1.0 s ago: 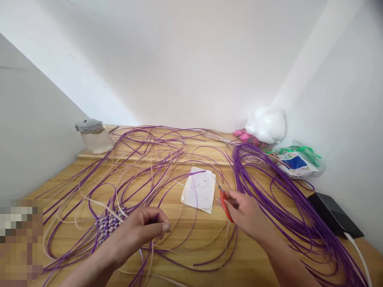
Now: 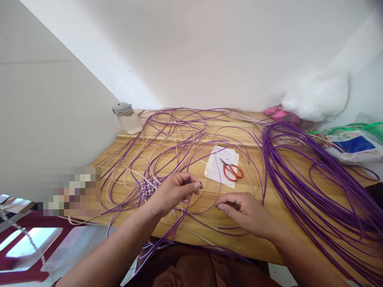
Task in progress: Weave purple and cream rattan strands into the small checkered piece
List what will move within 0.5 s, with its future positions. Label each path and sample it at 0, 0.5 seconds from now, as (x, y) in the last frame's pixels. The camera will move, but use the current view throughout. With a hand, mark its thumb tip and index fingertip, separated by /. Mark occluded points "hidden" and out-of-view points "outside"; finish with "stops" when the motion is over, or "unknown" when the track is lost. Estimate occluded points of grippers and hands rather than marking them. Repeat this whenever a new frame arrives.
right hand: (220, 204)/(216, 208) (247, 213)/(241, 214)

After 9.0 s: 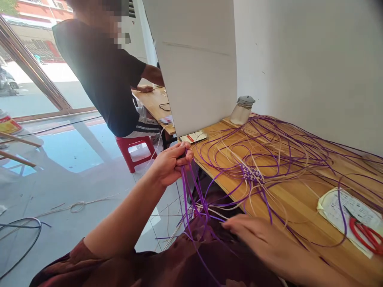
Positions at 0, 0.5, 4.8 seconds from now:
bunch of purple rattan strands: (187, 182) (176, 175) (201, 181)
left hand: (187, 146)/(188, 147) (172, 142)/(172, 144) (201, 149)/(203, 150)

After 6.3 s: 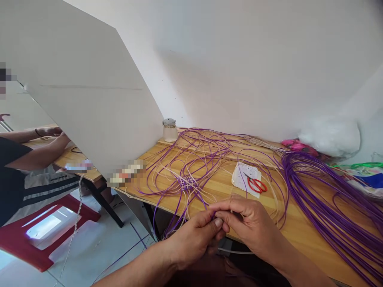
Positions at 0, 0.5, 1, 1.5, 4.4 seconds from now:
bunch of purple rattan strands: (214, 218) (220, 219) (223, 223) (227, 223) (212, 223)
left hand: (226, 218)/(226, 229) (224, 211)/(228, 227) (231, 213)/(233, 225) (235, 213)/(239, 230) (208, 223)/(212, 236)
right hand: (220, 213)/(210, 209) (226, 209)/(223, 213) (227, 206)/(219, 205) (235, 219)/(221, 203) (222, 220)/(231, 237)

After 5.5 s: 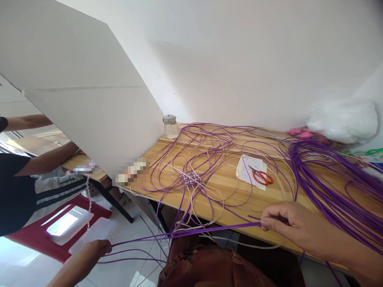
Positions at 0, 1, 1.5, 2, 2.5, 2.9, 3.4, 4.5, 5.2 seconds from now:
red-handled scissors: (261, 176) (261, 176) (261, 176) (261, 176) (261, 176) (261, 176) (261, 176) (259, 174) (298, 228)
bunch of purple rattan strands: (189, 232) (223, 235) (237, 223) (223, 231) (209, 240) (214, 237) (246, 226) (239, 193) (247, 193)
left hand: (110, 246)/(109, 254) (223, 235)/(226, 247) (202, 229)/(199, 235) unknown
right hand: (260, 219)/(271, 233) (236, 232)/(244, 245) (292, 220)/(290, 226) (281, 216)/(271, 207) (235, 244)/(233, 250) (257, 242)/(257, 250) (260, 228)/(256, 235) (263, 177)/(266, 181) (296, 232)/(290, 230)

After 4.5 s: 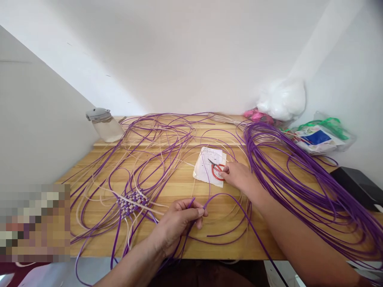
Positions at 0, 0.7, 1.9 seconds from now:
red-handled scissors: (218, 170) (251, 258) outside
bunch of purple rattan strands: (189, 214) (199, 212) (213, 252)
left hand: (207, 209)/(206, 214) (214, 211)/(214, 217) (238, 276)/(233, 279)
right hand: (222, 172)/(225, 175) (250, 266)/(245, 257) outside

